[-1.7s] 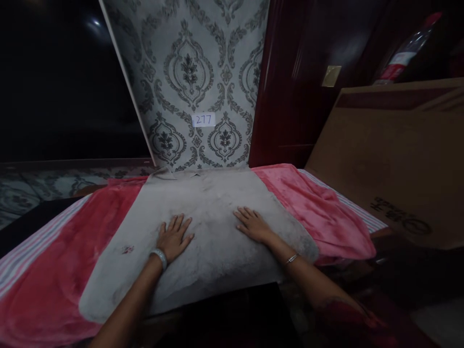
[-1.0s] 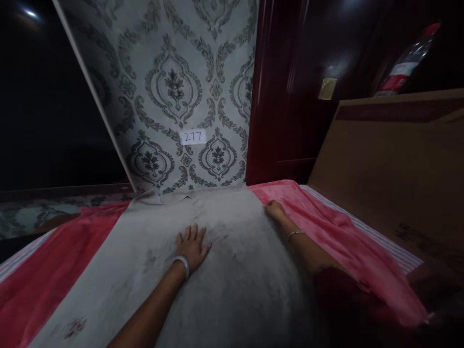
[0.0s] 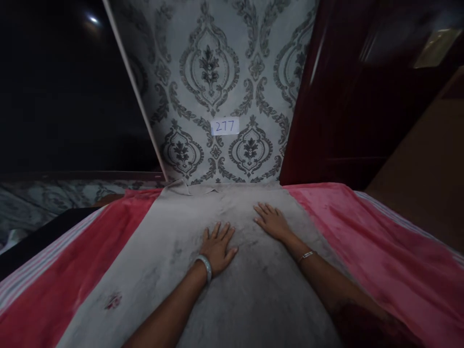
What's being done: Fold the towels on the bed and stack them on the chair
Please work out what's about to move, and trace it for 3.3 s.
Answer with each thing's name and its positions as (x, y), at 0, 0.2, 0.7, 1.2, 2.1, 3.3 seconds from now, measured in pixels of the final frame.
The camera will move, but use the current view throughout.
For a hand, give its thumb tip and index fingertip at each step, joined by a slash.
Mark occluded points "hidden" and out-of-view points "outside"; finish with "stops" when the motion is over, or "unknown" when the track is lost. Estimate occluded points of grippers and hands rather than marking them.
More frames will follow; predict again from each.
right hand: (254, 217)/(253, 205) (254, 219)/(253, 208) (280, 211)/(281, 202) (277, 210)/(280, 204) unknown

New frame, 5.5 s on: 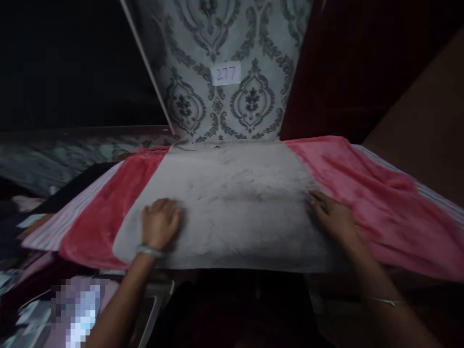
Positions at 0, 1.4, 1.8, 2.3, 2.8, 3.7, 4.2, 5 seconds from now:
left hand: (189, 209)/(191, 201) (197, 193)/(192, 185) (239, 211)/(237, 195) (286, 253)/(289, 224) (194, 247)/(195, 221) (228, 187)/(224, 177) (178, 168)/(170, 165) (185, 154)/(183, 155)
right hand: (313, 201)/(309, 192) (278, 190)/(278, 181) (262, 199)/(259, 188) (311, 204)/(307, 196) (310, 204)/(306, 196) (255, 187)/(253, 177) (255, 182)/(254, 176) (261, 151)/(263, 148)

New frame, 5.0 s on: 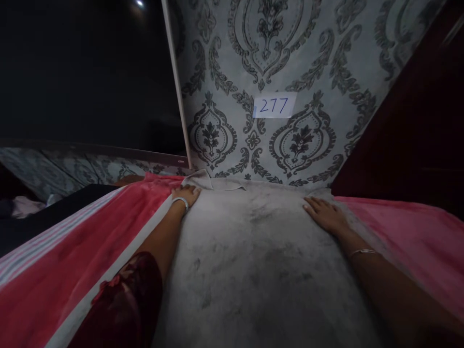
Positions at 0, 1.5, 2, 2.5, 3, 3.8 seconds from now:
grey plush towel with small embroidered emblem: (254, 263) (254, 263) (254, 263) (254, 263) (279, 316) (315, 341)
left hand: (199, 190)/(196, 189) (178, 263)/(176, 239) (150, 298)/(152, 262) (124, 311)/(124, 280) outside/(68, 331) outside
right hand: (305, 206)/(305, 199) outside/(376, 318) outside outside outside outside

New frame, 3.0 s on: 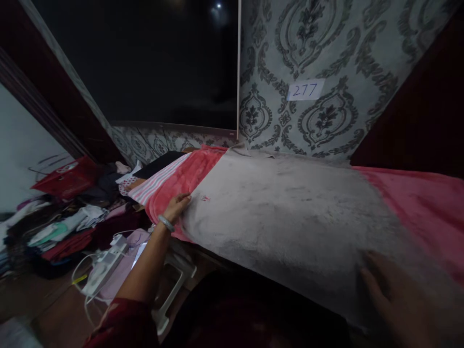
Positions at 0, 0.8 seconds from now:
grey plush towel with small embroidered emblem: (286, 215) (304, 220)
left hand: (195, 195)/(193, 196) (230, 180)/(238, 186)
right hand: (361, 270)/(358, 251) (242, 212)/(237, 192)

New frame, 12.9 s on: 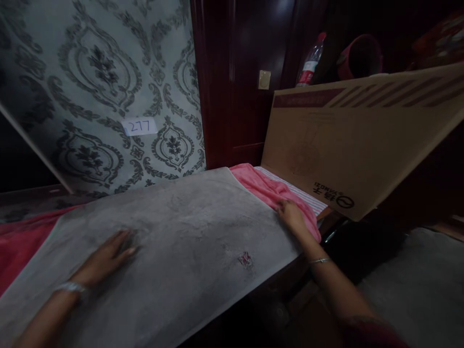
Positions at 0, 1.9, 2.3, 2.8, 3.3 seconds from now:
grey plush towel with small embroidered emblem: (163, 246) (176, 256) stops
left hand: (134, 246)/(130, 232) (160, 239)/(158, 227) (99, 261)/(91, 254) (35, 293)/(28, 287) (118, 243)/(116, 233)
right hand: (278, 208)/(276, 204) (234, 194)/(233, 186) (219, 216)/(217, 207) stops

